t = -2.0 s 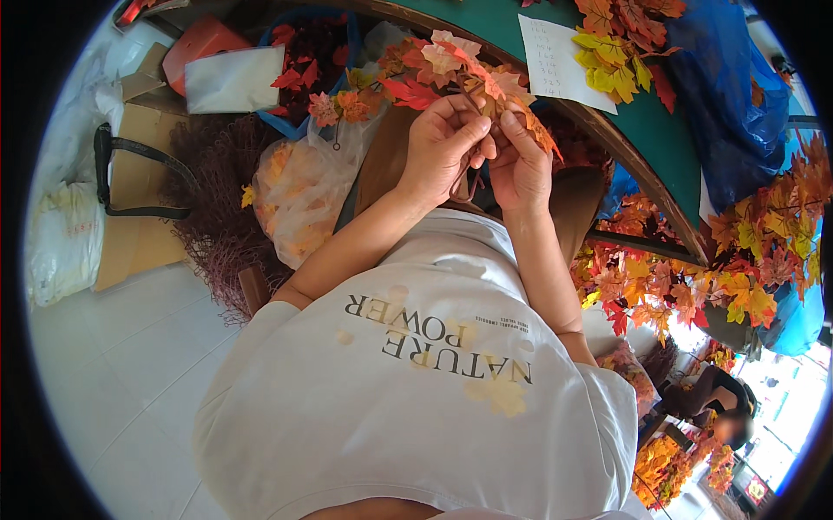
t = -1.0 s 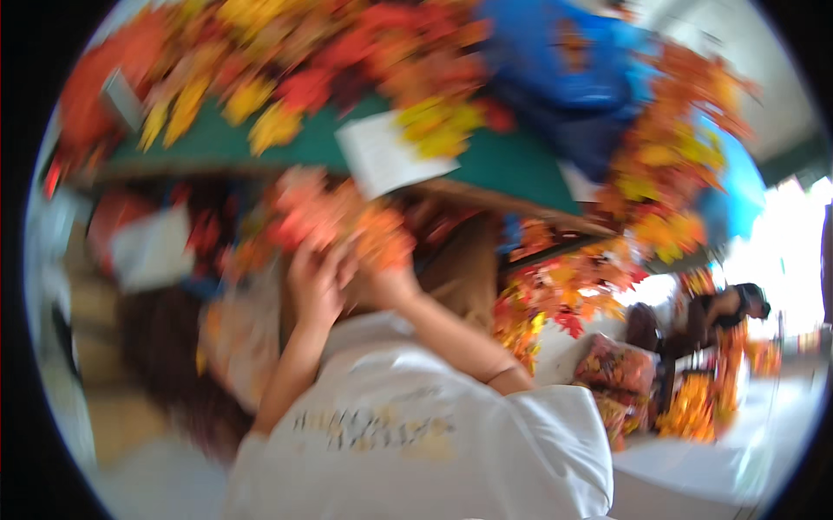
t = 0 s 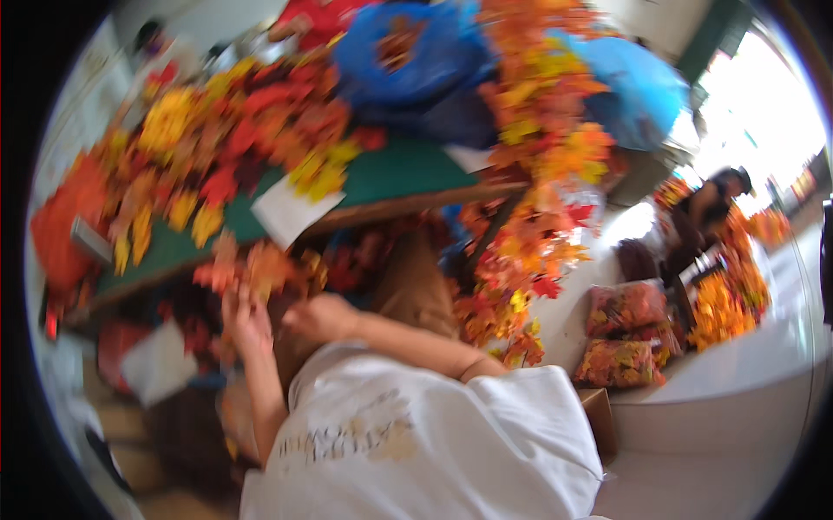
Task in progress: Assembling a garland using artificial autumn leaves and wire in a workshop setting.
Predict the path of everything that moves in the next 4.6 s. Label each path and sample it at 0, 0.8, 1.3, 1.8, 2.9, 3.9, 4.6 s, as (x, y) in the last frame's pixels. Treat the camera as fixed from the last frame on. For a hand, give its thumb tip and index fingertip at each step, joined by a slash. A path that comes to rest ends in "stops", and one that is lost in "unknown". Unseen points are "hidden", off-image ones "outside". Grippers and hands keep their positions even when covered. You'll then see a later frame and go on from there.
brown wire garland with autumn leaves: (254, 276) (223, 285) (224, 286) (232, 281) (232, 280) (217, 294) (240, 307)
left hand: (242, 288)/(239, 281) (219, 289)/(212, 289) (217, 293)/(208, 291) (217, 298)/(214, 289) (220, 297)/(217, 285) (199, 303)/(194, 297) (212, 324)/(213, 307)
right hand: (291, 320)/(300, 319) (331, 314)/(314, 305) (332, 319)/(317, 311) (334, 332)/(318, 324) (381, 352)/(364, 337) (358, 341)/(359, 333) (313, 316)/(308, 312)

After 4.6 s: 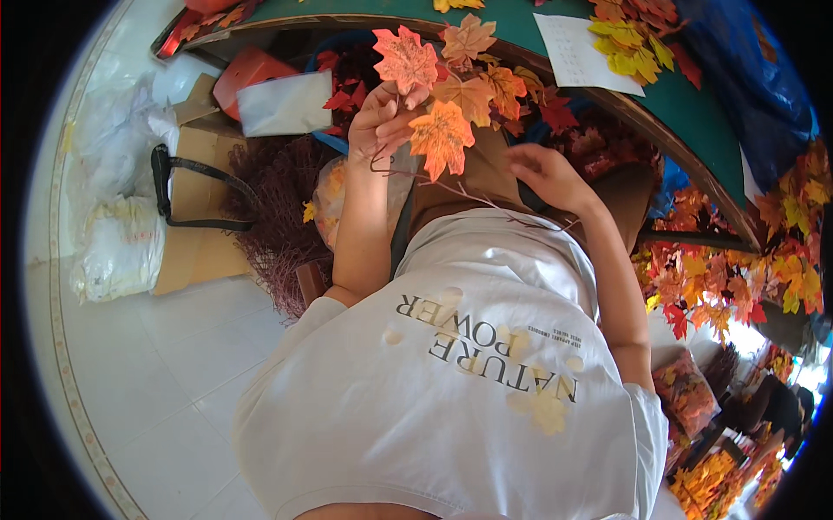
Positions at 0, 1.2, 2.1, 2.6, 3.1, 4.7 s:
brown wire garland with autumn leaves: (440, 104) (501, 149) (530, 144) (543, 127) stops
yellow-green leaf sprig: hidden hidden hidden hidden (620, 26) (637, 15)
left hand: (387, 102)/(404, 84) (427, 144)/(435, 142) (459, 127)/(468, 123) (513, 121)/(518, 114) (532, 135)/(533, 117) (507, 121)/(514, 117)
right hand: (511, 169)/(505, 159) (593, 144)/(579, 129) (594, 145)/(586, 136) (542, 190)/(552, 184) (541, 143)/(552, 131) (665, 12)/(661, 6)

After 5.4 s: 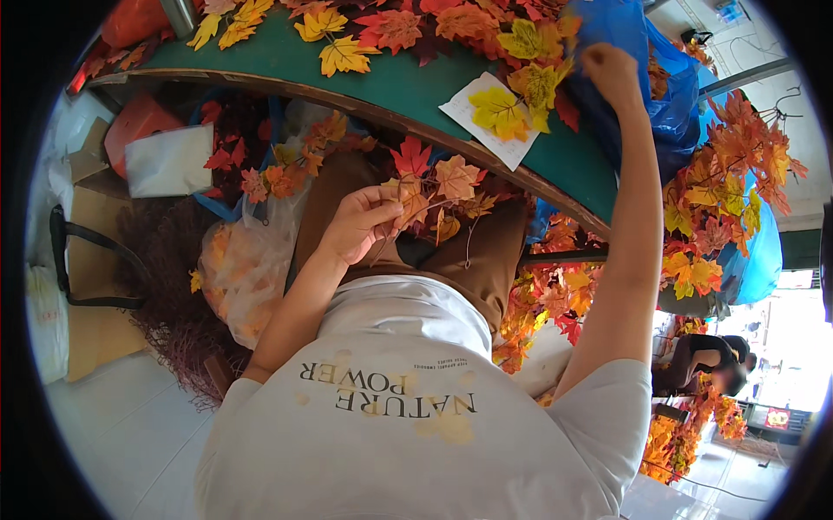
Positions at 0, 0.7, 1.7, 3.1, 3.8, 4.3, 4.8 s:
brown wire garland with autumn leaves: (427, 195) (404, 212) (400, 211) (378, 185) (372, 177) (371, 174) (371, 186)
yellow-green leaf sprig: (540, 55) (445, 157) (432, 162) (397, 137) (381, 156) (378, 155) (372, 141)
golden yellow leaf sprig: hidden hidden hidden hidden hidden (364, 3) (376, 153)
left hand: (399, 206)/(405, 195) (405, 202)/(403, 187) (412, 208)/(407, 195) (371, 186)/(368, 144) (360, 181)/(364, 174) (359, 176)/(364, 166) (367, 183)/(362, 167)
right hand: (589, 52)/(588, 48) (447, 177)/(448, 160) (429, 198)/(416, 197) (395, 216)/(403, 180) (342, 31)/(348, 23) outside/(384, 4) (383, 171)/(383, 166)

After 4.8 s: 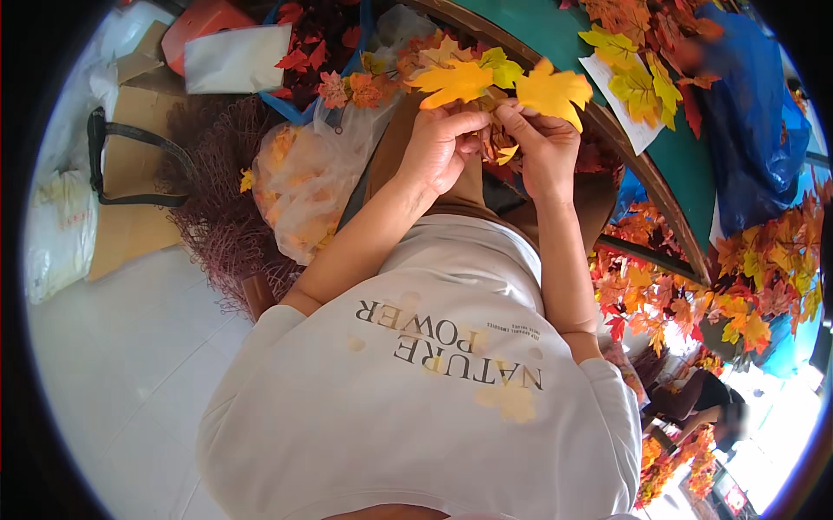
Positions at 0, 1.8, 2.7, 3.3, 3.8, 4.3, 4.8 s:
yellow-green leaf sprig: (497, 70) (523, 91) hidden hidden hidden hidden hidden
golden yellow leaf sprig: (502, 86) (530, 97) (525, 98) (522, 99) (518, 114) (521, 110) (506, 111)
left hand: (484, 115)/(481, 96) (507, 134)/(505, 112) (509, 142)/(513, 121) (507, 138)/(508, 116) (478, 136)/(485, 113) (483, 134)/(493, 113) (469, 130)/(475, 115)
right hand: (507, 108)/(507, 102) (525, 126)/(525, 124) (531, 131)/(521, 129) (527, 130)/(522, 129) (515, 141)/(509, 136) (512, 137)/(522, 123) (498, 139)/(512, 123)

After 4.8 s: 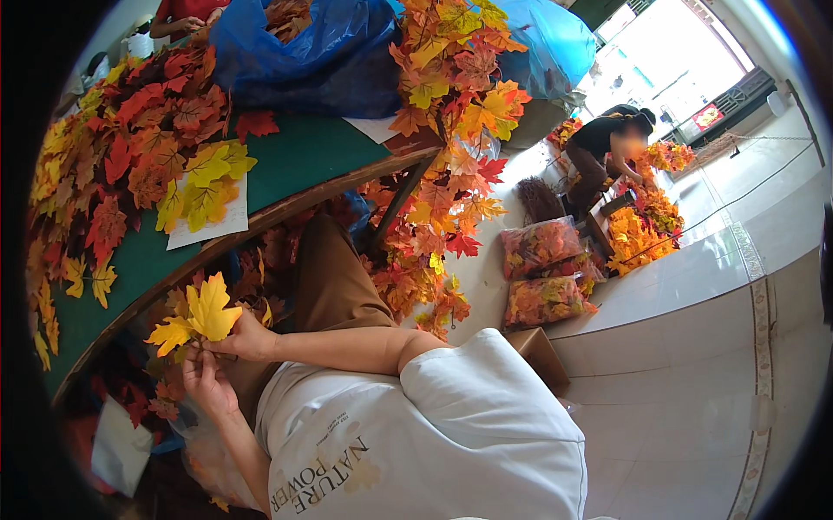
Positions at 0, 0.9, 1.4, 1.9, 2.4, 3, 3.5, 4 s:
brown wire garland with autumn leaves: (193, 348) (194, 334) (208, 324) (194, 325) (192, 332) (201, 331) (192, 333) (194, 333)
yellow-green leaf sprig: hidden (178, 337) (195, 320) (172, 328) (169, 333) (180, 340) (158, 344) (158, 337)
golden yellow leaf sprig: (195, 318) (176, 296) (190, 292) (166, 296) (163, 296) (147, 321) hidden hidden
orange-red leaf sprig: hidden hidden (163, 145) (177, 115) (204, 93) (179, 283) (199, 302) (201, 305)
left hand: (203, 351)/(195, 339) (201, 335)/(202, 322) (209, 341)/(207, 330) (192, 347)/(188, 341) (190, 347)/(185, 339) (210, 337)/(203, 326) stops
right hand: (207, 343)/(202, 322) (215, 330)/(197, 325) (222, 342)/(195, 338) (179, 126)/(177, 122) (208, 66)/(211, 65) (199, 286)/(200, 284) (215, 306)/(209, 312) (215, 311)/(211, 316)

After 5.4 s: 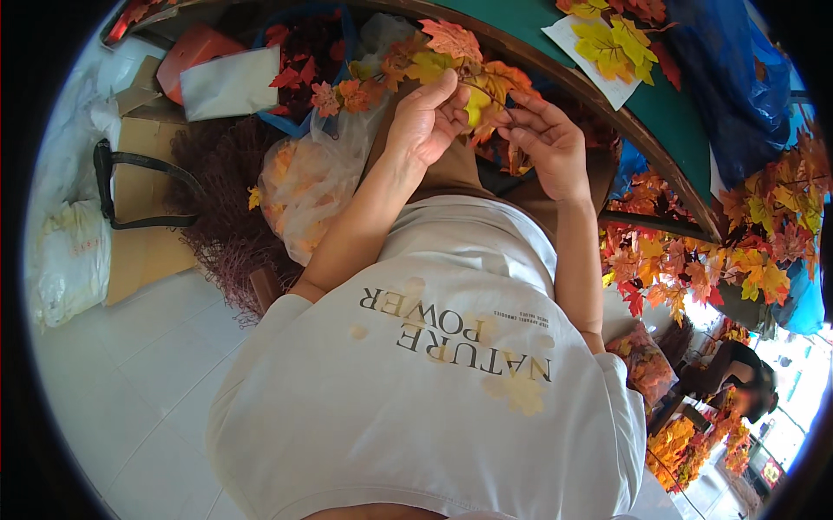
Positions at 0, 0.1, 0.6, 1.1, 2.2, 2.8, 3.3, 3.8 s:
brown wire garland with autumn leaves: (475, 97) (484, 97) (485, 92) (442, 76) (455, 81) (467, 89) (463, 96) (465, 95)
yellow-green leaf sprig: (453, 81) (474, 123) (475, 134) hidden hidden (404, 98) (400, 104) (400, 104)
golden yellow leaf sprig: hidden (466, 60) (450, 68) (439, 56) (428, 51) (431, 58) stops
orange-red leaf sprig: (479, 60) (508, 60) (493, 56) (442, 33) (468, 49) (516, 52) (511, 58) (512, 59)
purple and red leaf sprig: hidden hidden hidden hidden outside (507, 56) (497, 69) (497, 70)
left hand: (446, 72)/(458, 76) (445, 70)/(461, 73) (496, 105)/(495, 102) (411, 65)/(427, 59) (461, 85)/(461, 60) (484, 100)/(476, 74) (489, 103)/(479, 78) (489, 104)/(479, 80)
right hand: (515, 129)/(513, 99) (513, 125)/(516, 91) (506, 116)/(517, 80) outside outside (520, 80)/(525, 73) (513, 92)/(503, 83) (510, 93)/(506, 83)

